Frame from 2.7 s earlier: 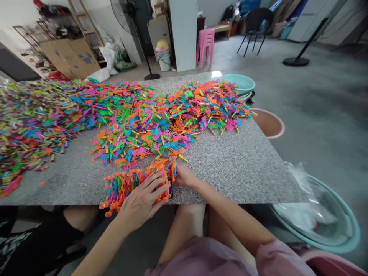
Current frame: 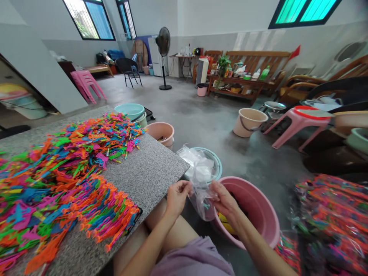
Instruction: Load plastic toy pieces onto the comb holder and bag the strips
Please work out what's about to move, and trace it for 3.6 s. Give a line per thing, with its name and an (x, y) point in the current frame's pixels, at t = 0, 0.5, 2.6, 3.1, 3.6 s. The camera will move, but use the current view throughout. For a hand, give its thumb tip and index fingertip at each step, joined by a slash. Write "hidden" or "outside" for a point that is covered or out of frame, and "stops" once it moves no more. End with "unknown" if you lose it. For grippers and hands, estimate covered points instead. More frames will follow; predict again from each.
comb holder filled with colorful toys: (107, 209) (107, 209) (131, 249) (141, 257) (144, 251)
clear plastic bag: (202, 198) (199, 186) (138, 189) (139, 191) (132, 199)
left hand: (194, 184)/(192, 187) (181, 175)/(180, 182) (92, 224)/(102, 222) (104, 228)/(106, 220) (110, 264)/(121, 261)
right hand: (210, 183)/(214, 191) (215, 171)/(221, 179) unknown

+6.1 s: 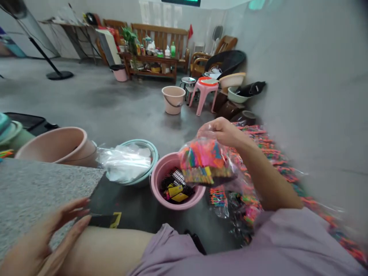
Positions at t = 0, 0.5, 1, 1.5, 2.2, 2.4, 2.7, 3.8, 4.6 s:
comb holder filled with colorful toys: (206, 163) (212, 164) (216, 164) (216, 164) hidden hidden hidden hidden hidden
clear plastic bag: (210, 157) (213, 161) (215, 163) (215, 163) hidden hidden hidden hidden hidden
black comb holder: hidden hidden (181, 181) (181, 180) outside outside outside outside outside

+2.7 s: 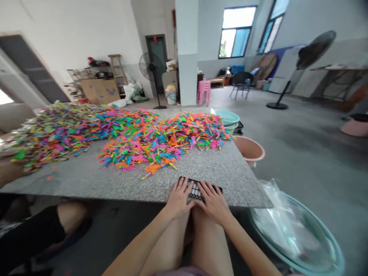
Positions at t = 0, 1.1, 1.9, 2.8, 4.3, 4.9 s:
black comb holder: (198, 190) (183, 189) (179, 184) (182, 181) (180, 180) (174, 183)
orange toy gun: (152, 168) (152, 168) (148, 171) (173, 177) (162, 182) (153, 183)
right hand: (195, 200)/(195, 185) (181, 191)/(182, 177) (146, 177)/(151, 169) (163, 186)/(167, 184) (180, 185)/(176, 179) (169, 171)/(170, 171)

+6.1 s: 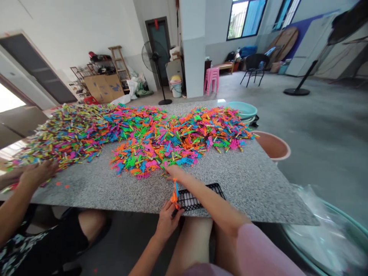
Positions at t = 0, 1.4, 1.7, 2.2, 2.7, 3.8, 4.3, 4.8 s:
black comb holder: (199, 197) (207, 189) (207, 188) (207, 188) (203, 191) (206, 192) stops
orange toy gun: (173, 199) (182, 192) (183, 192) (182, 194) hidden hidden hidden hidden
blue and orange toy guns: (166, 166) (196, 191) (188, 192) (186, 192) (185, 194) stops
blue toy gun: hidden hidden hidden hidden (193, 158) (204, 173) (198, 180) (197, 182)
left hand: (182, 209)/(182, 209) (187, 193)/(192, 183) (185, 196)/(189, 177) (190, 197)/(190, 185) (189, 197)/(189, 187) stops
right hand: (170, 180)/(168, 176) (190, 201)/(190, 200) (188, 201)/(189, 198) (191, 205)/(190, 200) (196, 165)/(194, 158) (206, 179)/(203, 177) (193, 186)/(191, 182) (191, 186)/(191, 184)

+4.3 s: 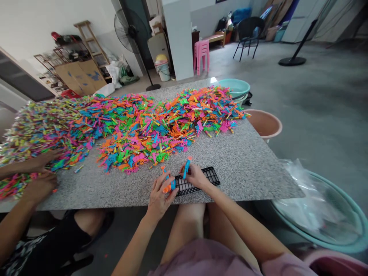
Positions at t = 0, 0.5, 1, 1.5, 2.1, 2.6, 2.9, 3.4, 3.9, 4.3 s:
black comb holder: (196, 181) (196, 181) (195, 179) (194, 179) (187, 182) (192, 181) stops
blue toy gun: (187, 169) (186, 171) (180, 176) (172, 181) (169, 181) (170, 182) (170, 182) (168, 182) (170, 184) hidden
pink and orange toy guns: hidden hidden hidden hidden (178, 142) (206, 152) (202, 151) (193, 175) (183, 185) (173, 186)
left hand: (175, 188)/(174, 179) (175, 188)/(174, 179) (175, 190)/(174, 180) (175, 190)/(173, 180) (172, 191)/(172, 181) (173, 191)/(173, 181) (174, 192)/(173, 181) (170, 198)/(172, 182) (171, 198)/(173, 182) (176, 191)/(176, 181)
right hand: (182, 176)/(180, 172) (180, 176)/(180, 174) (175, 178)/(173, 175) (174, 177)/(171, 175) (179, 148)/(175, 144) (209, 150)/(214, 145) (203, 162)/(205, 158) (193, 186)/(193, 183) (180, 193)/(179, 192) (179, 193)/(175, 190)

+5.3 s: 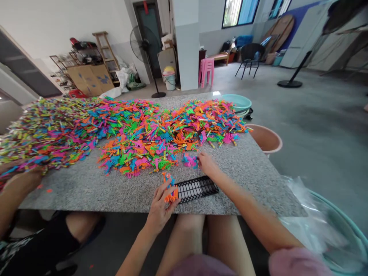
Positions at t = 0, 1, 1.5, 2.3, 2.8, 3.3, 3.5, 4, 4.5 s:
black comb holder: (195, 189) (196, 189) (195, 188) (190, 190) (192, 187) (184, 196) (184, 197) (187, 196) (188, 194)
blue and pink toy guns: (190, 161) (183, 182) (174, 182) (172, 184) hidden hidden hidden hidden hidden
blue and pink toy guns: hidden (188, 160) (188, 160) (190, 174) (178, 192) (168, 192) (168, 193) (168, 193) (170, 195)
green toy gun: hidden hidden hidden hidden hidden (166, 161) (168, 161) (198, 160) (208, 166)
right hand: (199, 162)/(195, 162) (177, 186)/(175, 185) (176, 184)/(174, 182) (192, 186)/(192, 179) (182, 201)/(180, 197) (173, 167)/(167, 160) (174, 165)/(168, 163) (191, 167)/(197, 162) (203, 174)/(203, 176)

